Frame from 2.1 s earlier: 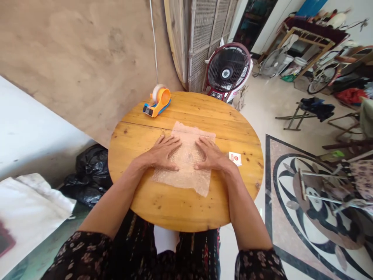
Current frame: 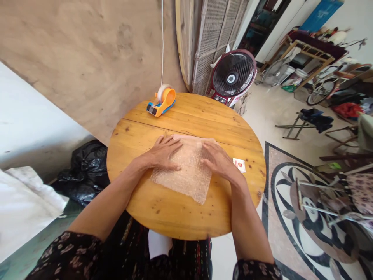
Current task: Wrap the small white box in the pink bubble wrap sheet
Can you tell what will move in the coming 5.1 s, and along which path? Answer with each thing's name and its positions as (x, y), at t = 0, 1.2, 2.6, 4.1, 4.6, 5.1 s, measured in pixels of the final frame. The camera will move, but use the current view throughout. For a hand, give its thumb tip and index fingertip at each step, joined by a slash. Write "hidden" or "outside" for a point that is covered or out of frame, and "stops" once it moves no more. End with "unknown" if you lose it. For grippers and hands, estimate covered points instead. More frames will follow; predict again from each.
small white box: (238, 166) (238, 166) (238, 166) (184, 189) (191, 157) (190, 158)
left hand: (180, 170)/(182, 144) (184, 178)/(191, 160) (184, 175)/(192, 150) (184, 171)/(181, 160) (183, 175)/(190, 145) (183, 175)/(189, 149)
right hand: (201, 160)/(201, 145) (198, 171)/(200, 147) (204, 167)/(204, 147) (184, 204)/(174, 184) (191, 164)/(189, 155) (188, 167)/(185, 152)

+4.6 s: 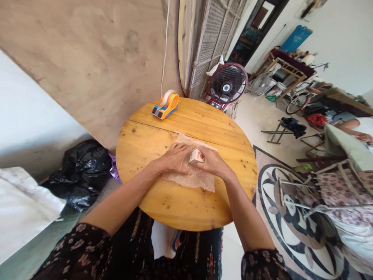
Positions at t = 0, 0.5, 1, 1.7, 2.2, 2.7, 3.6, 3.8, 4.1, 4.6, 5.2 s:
pink bubble wrap sheet: (191, 163) (191, 163) (191, 163) (191, 163) (191, 163) (191, 156) (194, 157) (193, 157) (194, 155) (196, 152) (192, 152)
left hand: (190, 174)/(195, 147) (190, 174)/(195, 150) (190, 174)/(196, 149) (190, 170)/(198, 149) (194, 172)/(197, 150) (191, 174)/(190, 177) (194, 165)/(197, 167) (192, 165)/(194, 168) (194, 163)/(196, 166) (200, 153)/(199, 153) (198, 152)/(192, 153)
right hand: (197, 163)/(195, 155) (195, 166)/(191, 153) (195, 165)/(191, 150) (198, 158)/(196, 147) (206, 147)/(202, 139) (205, 148)/(201, 140) (199, 165)/(193, 151) (199, 162)/(196, 154) (200, 163)/(196, 153) (209, 154)/(204, 152) (206, 151)/(208, 156)

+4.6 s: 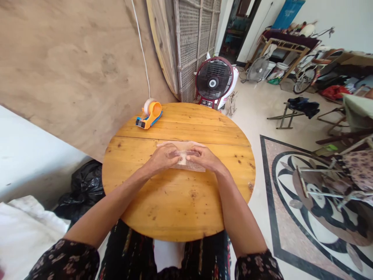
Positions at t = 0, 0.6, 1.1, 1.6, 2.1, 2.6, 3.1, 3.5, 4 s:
pink bubble wrap sheet: (182, 156) (179, 156) (182, 157) (181, 156) (180, 156) (177, 157) stops
left hand: (180, 157)/(179, 157) (178, 156)/(173, 157) (176, 156)/(174, 158) (176, 157)/(174, 157) (178, 156)/(176, 156) (168, 158)/(166, 154) (168, 163)/(160, 155) (167, 165)/(159, 167) unknown
right hand: (186, 157)/(185, 154) (188, 154)/(191, 158) (189, 156)/(191, 157) (189, 155)/(183, 155) (177, 162)/(177, 161) (176, 168)/(178, 161) stops

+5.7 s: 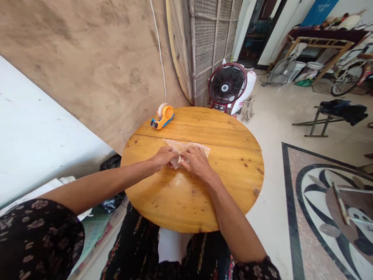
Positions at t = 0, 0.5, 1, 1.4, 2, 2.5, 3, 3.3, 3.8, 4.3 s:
pink bubble wrap sheet: (183, 153) (183, 154) (184, 152) (184, 154) (187, 155) (189, 155) stops
left hand: (180, 156)/(178, 156) (179, 156)/(177, 156) (180, 157)/(177, 155) (182, 156)/(181, 156) (183, 159)/(188, 159) (183, 162)/(189, 160) (184, 163)/(189, 162) (184, 164)/(188, 162) stops
right hand: (181, 164)/(180, 156) (181, 164)/(181, 156) (183, 164)/(182, 158) (183, 163)/(182, 152) (187, 164)/(184, 150) (189, 165)/(184, 148) (187, 165)/(183, 151) (194, 160)/(191, 146) (202, 156)/(205, 148) (196, 160)/(201, 159)

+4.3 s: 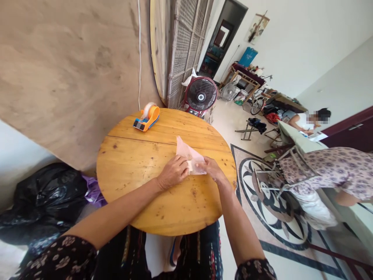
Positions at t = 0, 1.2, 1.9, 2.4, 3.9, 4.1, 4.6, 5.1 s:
right hand: (197, 164)/(197, 162) (194, 164)/(194, 165) (196, 169)/(200, 171) (196, 165)/(198, 173) (192, 173)/(183, 173) (194, 173)/(182, 171) (196, 170)/(188, 167) (192, 148)/(193, 150)

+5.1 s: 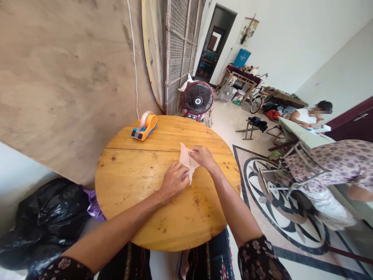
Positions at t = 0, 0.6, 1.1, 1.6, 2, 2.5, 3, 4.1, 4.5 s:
right hand: (191, 154)/(192, 156) (201, 155)/(201, 155) (193, 157)/(191, 152) (192, 154)/(193, 152) (194, 151)/(195, 153) (192, 150)/(191, 153) (193, 149)/(195, 152) (198, 149)/(200, 150) (201, 153)/(203, 155)

